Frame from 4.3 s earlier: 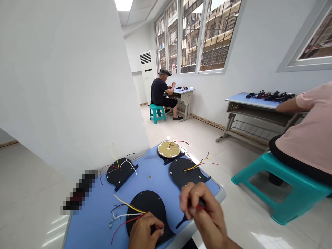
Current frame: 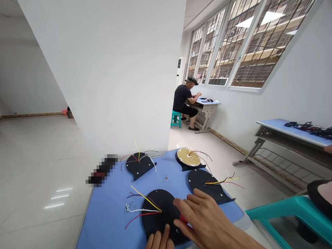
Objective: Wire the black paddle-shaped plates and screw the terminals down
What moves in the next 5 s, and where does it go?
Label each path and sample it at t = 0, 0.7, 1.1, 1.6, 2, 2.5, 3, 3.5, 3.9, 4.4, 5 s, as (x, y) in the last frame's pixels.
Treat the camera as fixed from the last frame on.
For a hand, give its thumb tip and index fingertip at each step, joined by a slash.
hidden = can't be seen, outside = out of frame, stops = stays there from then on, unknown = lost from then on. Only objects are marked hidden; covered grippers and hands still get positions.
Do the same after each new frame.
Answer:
red-handled screwdriver: (183, 219) (195, 209) (199, 209) (190, 197) (179, 203) (154, 191) hidden hidden hidden hidden (150, 178)
right hand: (180, 217)/(177, 211) (197, 206)/(188, 194) (201, 208)/(194, 196) (195, 195)/(188, 187) (182, 201)/(174, 196) (160, 195)/(152, 196) (150, 177)/(145, 177) (147, 178)/(143, 176) (145, 178)/(142, 175) (146, 176)/(148, 176) (147, 180)/(147, 174)

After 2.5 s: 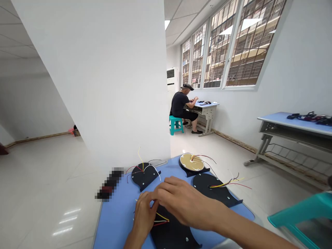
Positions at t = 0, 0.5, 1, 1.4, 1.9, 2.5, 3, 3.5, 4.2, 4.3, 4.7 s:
red-handled screwdriver: (157, 199) hidden hidden hidden hidden (155, 187) (159, 187) (164, 186) (167, 187) stops
left hand: (156, 198)/(160, 201) (158, 197)/(162, 196) (159, 197)/(163, 199) (160, 197)/(164, 202) (160, 198)/(165, 199) (166, 211)/(166, 197) (167, 213)/(170, 199) stops
right hand: (163, 201)/(156, 203) (154, 186)/(149, 186) (152, 187)/(148, 185) (150, 187)/(146, 185) (151, 186)/(153, 185) (152, 190)/(152, 184) (159, 185)/(153, 174) (159, 181)/(160, 177) (161, 184)/(163, 182) (162, 185)/(162, 181) (162, 184)/(165, 182)

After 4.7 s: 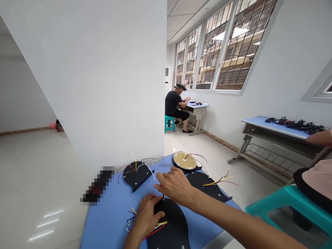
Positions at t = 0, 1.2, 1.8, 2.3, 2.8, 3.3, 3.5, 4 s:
red-handled screwdriver: (162, 190) (168, 184) (193, 199) (183, 215) (184, 220) (191, 212) (196, 201) (186, 195)
small silver screw: hidden hidden hidden (147, 228) (158, 225) hidden hidden hidden
left hand: (162, 214)/(164, 198) (159, 210)/(159, 194) (123, 229)/(127, 227) (145, 227)/(146, 225) (154, 225)/(159, 222) (162, 214)/(169, 213) (173, 205)/(180, 205) (176, 207)/(183, 210)
right hand: (158, 185)/(160, 183) (165, 182)/(160, 175) (192, 195)/(187, 190) (185, 214)/(179, 210) (187, 220)/(177, 215) (194, 217)/(183, 213) (194, 202)/(186, 201) (185, 197)/(180, 195)

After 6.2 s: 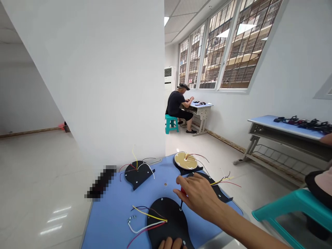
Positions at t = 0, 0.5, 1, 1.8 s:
red-handled screwdriver: (183, 193) (183, 187) (171, 198) (150, 213)
small silver screw: hidden hidden (129, 221) (139, 222)
right hand: (178, 188)/(178, 188) (184, 185)/(176, 184) (173, 200)/(164, 200) (153, 215)/(144, 216)

